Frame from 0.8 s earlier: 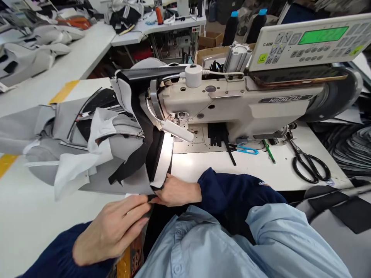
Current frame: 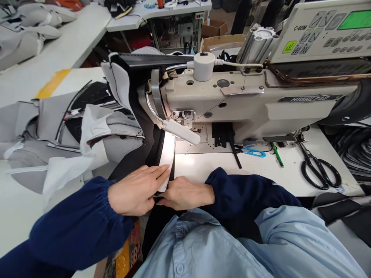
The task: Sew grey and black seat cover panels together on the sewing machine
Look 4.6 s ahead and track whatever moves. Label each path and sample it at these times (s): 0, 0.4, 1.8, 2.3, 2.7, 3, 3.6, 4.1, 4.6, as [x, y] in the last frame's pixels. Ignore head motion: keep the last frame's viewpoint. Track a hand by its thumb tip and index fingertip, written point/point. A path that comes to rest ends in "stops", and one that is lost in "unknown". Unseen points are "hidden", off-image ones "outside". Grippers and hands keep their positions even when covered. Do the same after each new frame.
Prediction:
grey and black seat cover: [96, 131] [95, 134] [86, 129] [87, 118] [93, 116] [95, 127] [104, 123] [94, 121] [95, 112]
left hand: [149, 195]/[169, 174] [156, 193]/[168, 173] [168, 171]/[172, 159] [171, 153]/[171, 149] [164, 152]/[154, 152] [160, 169]/[150, 177] [167, 156]/[174, 151] [165, 154]/[174, 154] [167, 142]/[173, 145]
right hand: [159, 204]/[162, 198] [169, 200]/[167, 202] [173, 186]/[172, 189] [173, 166]/[172, 167] [168, 167]/[170, 167] [166, 179]/[164, 173] [169, 176]/[167, 173] [172, 166]/[170, 160] [170, 157]/[169, 149]

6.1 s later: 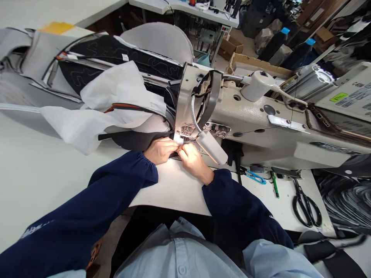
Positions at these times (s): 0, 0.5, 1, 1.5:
grey and black seat cover: [104, 89] [109, 86] [107, 86] [108, 82]
left hand: [174, 147]/[180, 150] [171, 149]/[178, 151] [170, 148]/[176, 152] [174, 137]/[178, 141]
right hand: [180, 152]/[175, 152] [179, 164]/[174, 161] [179, 163]/[175, 165] [176, 158]/[173, 152]

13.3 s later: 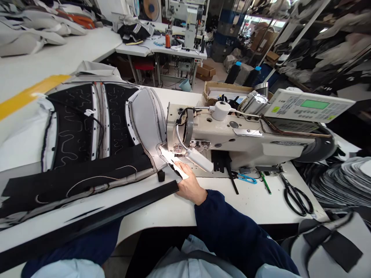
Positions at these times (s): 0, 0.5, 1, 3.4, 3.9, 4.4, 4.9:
grey and black seat cover: [93, 151] [39, 208] [13, 230] [16, 243] [18, 233] [12, 228] outside
large black scissors: [293, 193] [293, 193] hidden hidden hidden outside outside
right hand: [173, 180]/[170, 166] [138, 247]/[126, 231] outside unknown

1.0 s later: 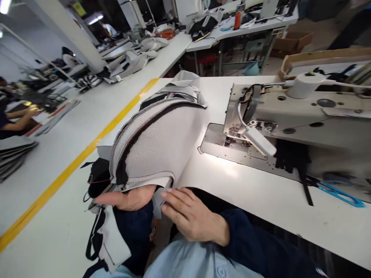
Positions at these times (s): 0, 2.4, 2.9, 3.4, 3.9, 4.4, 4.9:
grey and black seat cover: [148, 147] [147, 154] [148, 150] [145, 149] [141, 151] [139, 149] [142, 150]
large black scissors: hidden hidden hidden [166, 199] [173, 196] [170, 195] [177, 197]
left hand: [112, 176]/[150, 147] [126, 181]/[150, 177] [108, 171]/[135, 168] [111, 169]/[134, 160] [115, 169]/[136, 163] [114, 167]/[136, 162] [118, 170]/[135, 161]

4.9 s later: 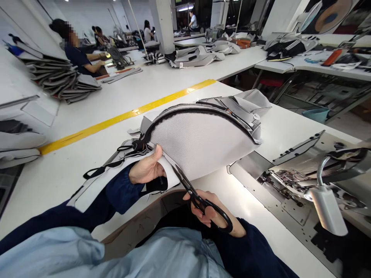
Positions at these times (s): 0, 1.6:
right hand: [208, 211]/[183, 201] [180, 208]/[182, 187]

